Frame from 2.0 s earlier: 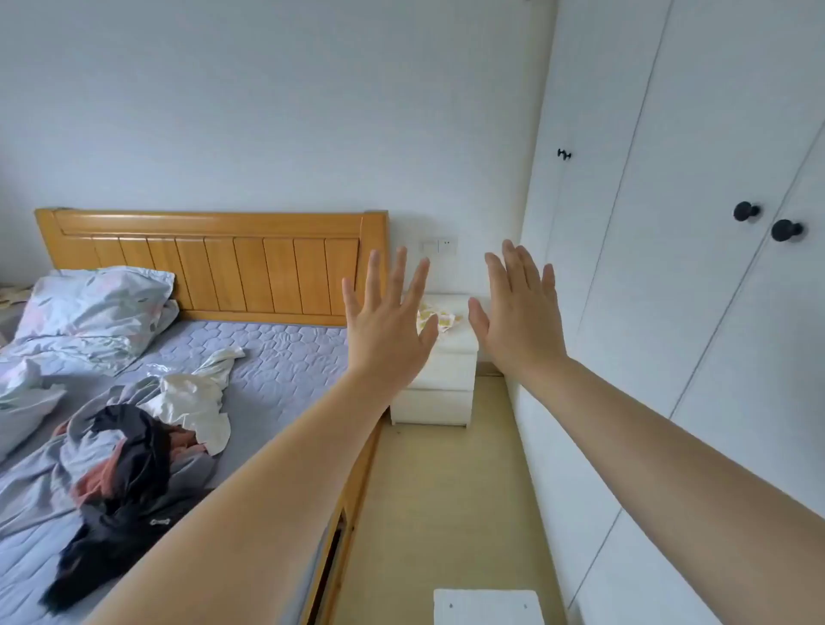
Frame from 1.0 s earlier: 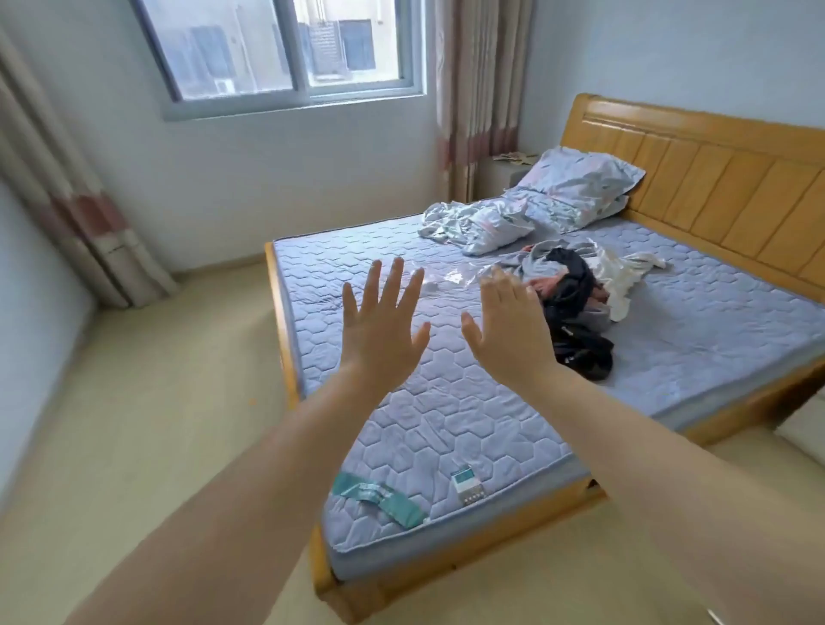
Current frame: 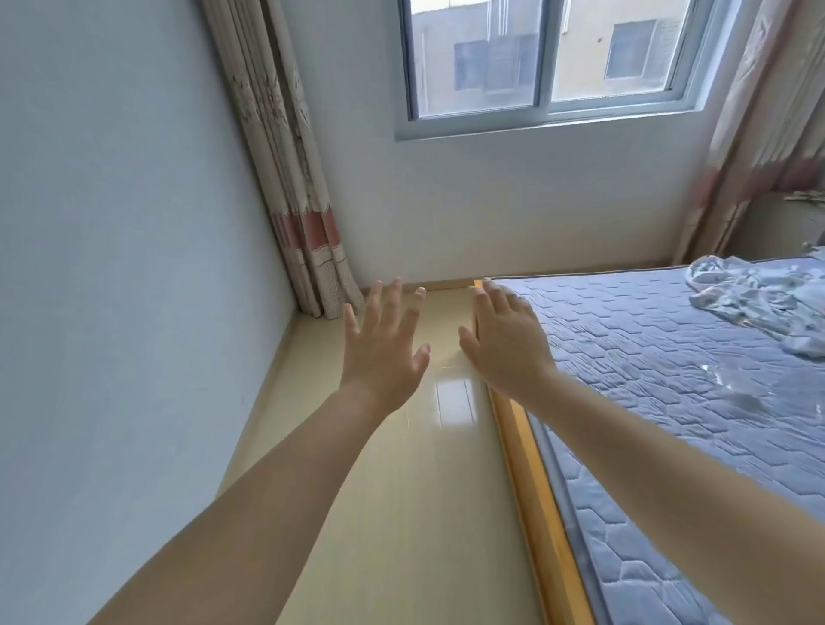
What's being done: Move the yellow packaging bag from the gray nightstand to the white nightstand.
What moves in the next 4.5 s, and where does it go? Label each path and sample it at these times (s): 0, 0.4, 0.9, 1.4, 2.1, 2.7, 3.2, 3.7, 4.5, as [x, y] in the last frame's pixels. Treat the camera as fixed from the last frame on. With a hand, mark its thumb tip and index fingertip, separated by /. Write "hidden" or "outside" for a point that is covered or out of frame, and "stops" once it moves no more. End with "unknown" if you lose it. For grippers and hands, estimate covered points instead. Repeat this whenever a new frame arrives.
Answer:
left hand: [425, 339]/[416, 283] [404, 250]/[397, 216] [431, 193]/[430, 173] [467, 166]/[466, 148] [532, 149]/[540, 138] [645, 137]/[657, 124] [739, 125]/[755, 113] [814, 137]/outside outside
right hand: [462, 329]/[475, 290] [424, 243]/[433, 222] [442, 185]/[452, 178] [477, 163]/[487, 159] [540, 146]/[553, 147] [653, 135]/[668, 134] [747, 123]/[766, 118] outside outside

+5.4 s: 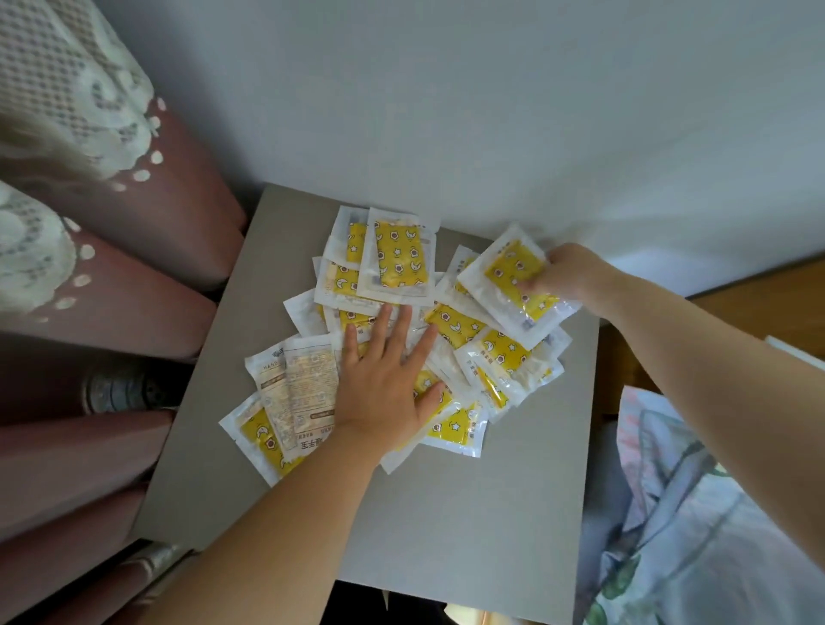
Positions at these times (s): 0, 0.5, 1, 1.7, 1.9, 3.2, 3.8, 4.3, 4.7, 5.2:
yellow packet bunch, patterned fronts: [518, 280] [487, 279] [599, 356] [575, 397] [572, 399] outside hidden hidden hidden hidden
yellow packets with white borders: [508, 349] [508, 349] [508, 349] [528, 355] [545, 352] outside hidden hidden hidden hidden
left hand: [441, 378]/[425, 324] [442, 376]/[427, 322] [488, 341]/[484, 314] [511, 351]/[499, 340] [519, 360]/[521, 355] outside unknown
right hand: [518, 287]/[531, 274] [481, 300]/[501, 263] [575, 348]/[575, 347] [557, 390]/[572, 394] [559, 390]/[571, 396] outside unknown

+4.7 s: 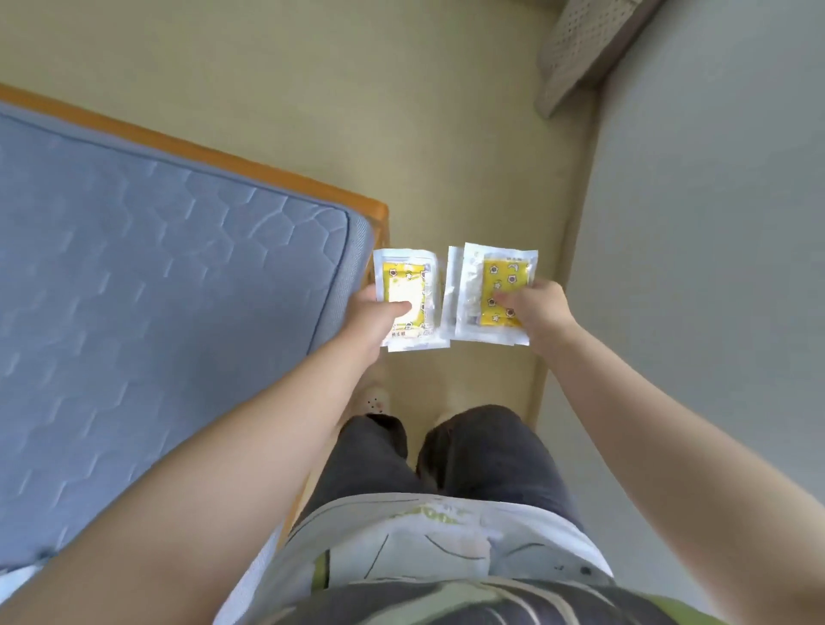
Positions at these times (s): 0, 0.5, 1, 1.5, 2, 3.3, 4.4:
yellow packet bunch, patterned fronts: [498, 294] [519, 61] outside outside outside outside outside
yellow packets with white borders: [409, 296] [440, 81] outside outside outside outside outside
left hand: [409, 308]/[407, 288] [448, 88]/[442, 81] outside outside outside outside outside
right hand: [492, 299]/[495, 295] [518, 64]/[518, 63] outside outside outside outside outside

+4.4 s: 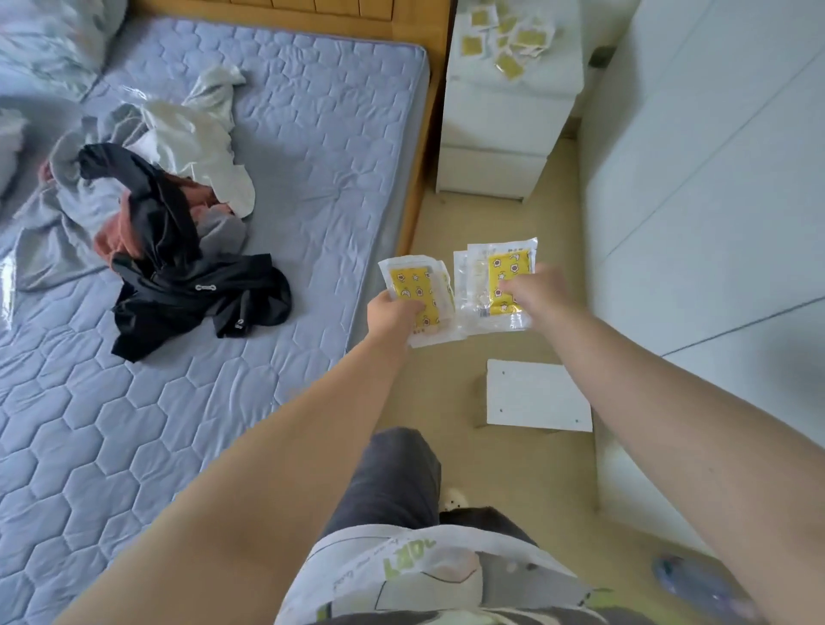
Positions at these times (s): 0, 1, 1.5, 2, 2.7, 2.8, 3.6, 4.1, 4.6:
yellow packet bunch, patterned fronts: [504, 282] [539, 27] [548, 14] [540, 11] [540, 11] [540, 11] hidden hidden hidden
yellow packets with white borders: [416, 298] [482, 20] [509, 4] [507, 8] [507, 8] [507, 8] hidden hidden hidden
left hand: [421, 308]/[418, 293] [486, 11]/[480, 13] [507, 4]/outside [513, 5]/outside outside outside outside unknown
right hand: [501, 285]/[507, 281] [537, 17]/[540, 20] [547, 6]/[552, 11] [539, 2]/outside outside outside outside unknown

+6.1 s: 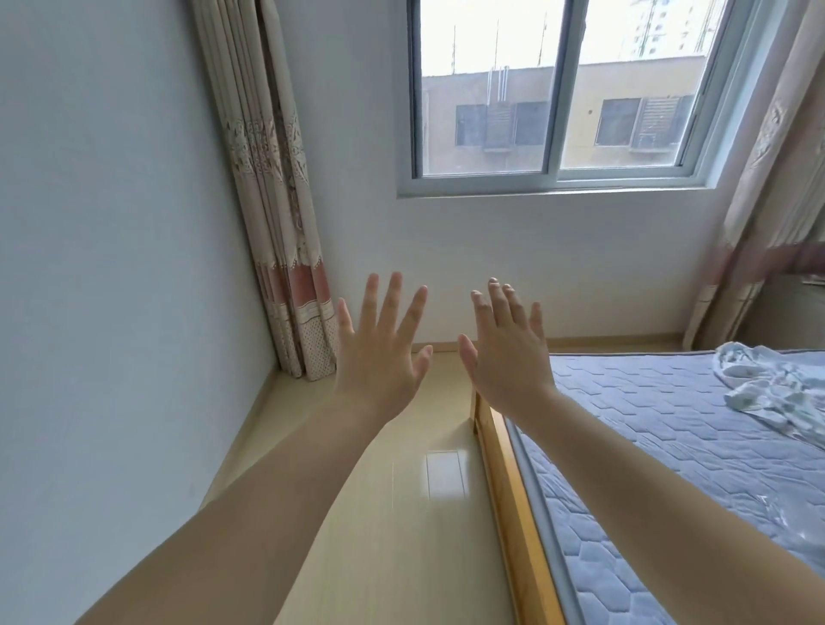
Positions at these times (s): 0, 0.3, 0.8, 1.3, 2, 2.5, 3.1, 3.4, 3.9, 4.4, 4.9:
left hand: [432, 343]/[421, 282] [407, 272]/[398, 231] [404, 224]/[403, 200] [447, 202]/[449, 185] [521, 197]/[530, 184] [609, 205]/[621, 194] [720, 215]/[734, 205] [776, 214]/[791, 205] outside outside outside
right hand: [461, 334]/[477, 289] [427, 273]/[438, 245] [421, 229]/[432, 213] [457, 205]/[468, 193] [531, 203]/[544, 196] [618, 202]/[634, 197] [731, 211]/[749, 208] [789, 210]/[808, 207] outside outside outside

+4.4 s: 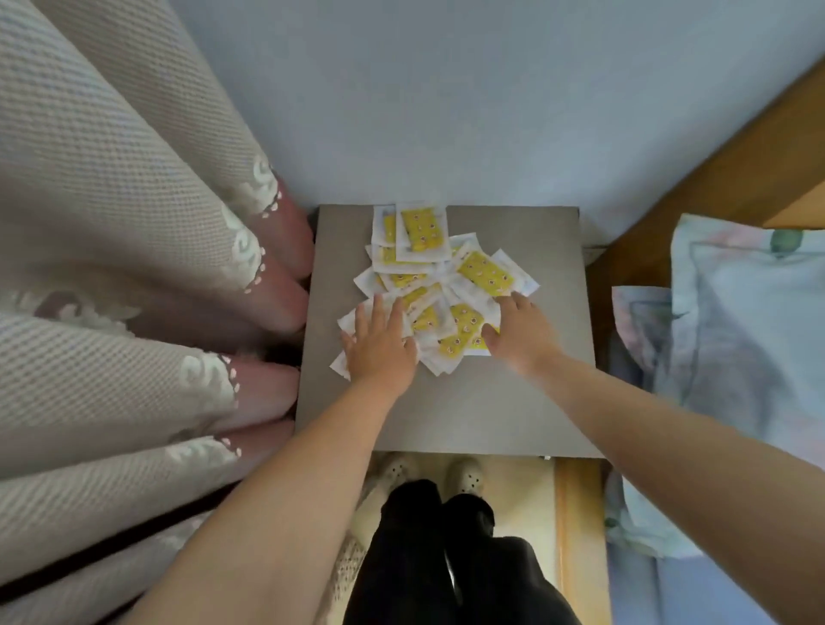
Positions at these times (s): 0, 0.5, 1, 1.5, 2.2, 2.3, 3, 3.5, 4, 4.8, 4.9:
yellow packet bunch, patterned fronts: [486, 272] [486, 282] [516, 283] [513, 293] [462, 311] [452, 328] [447, 332] [467, 339] [508, 525] outside outside
packets with beige printed backs: [357, 325] [357, 325] [357, 325] [357, 325] [382, 332] [383, 334] [349, 330] [368, 359] [427, 491] outside outside
left hand: [410, 333]/[397, 293] [428, 336]/[412, 307] [426, 333]/[411, 302] [424, 335]/[413, 294] [396, 333]/[330, 312] [396, 337]/[333, 302] [356, 338]/[351, 328] [366, 367]/[359, 350] [429, 510]/[430, 476] outside outside
right hand: [484, 324]/[500, 297] [476, 289]/[490, 268] [517, 286]/[523, 267] [521, 293]/[521, 278] [449, 315]/[456, 311] [443, 331]/[450, 329] [436, 330]/[442, 329] [448, 340]/[459, 338] [483, 528]/[490, 513] outside outside

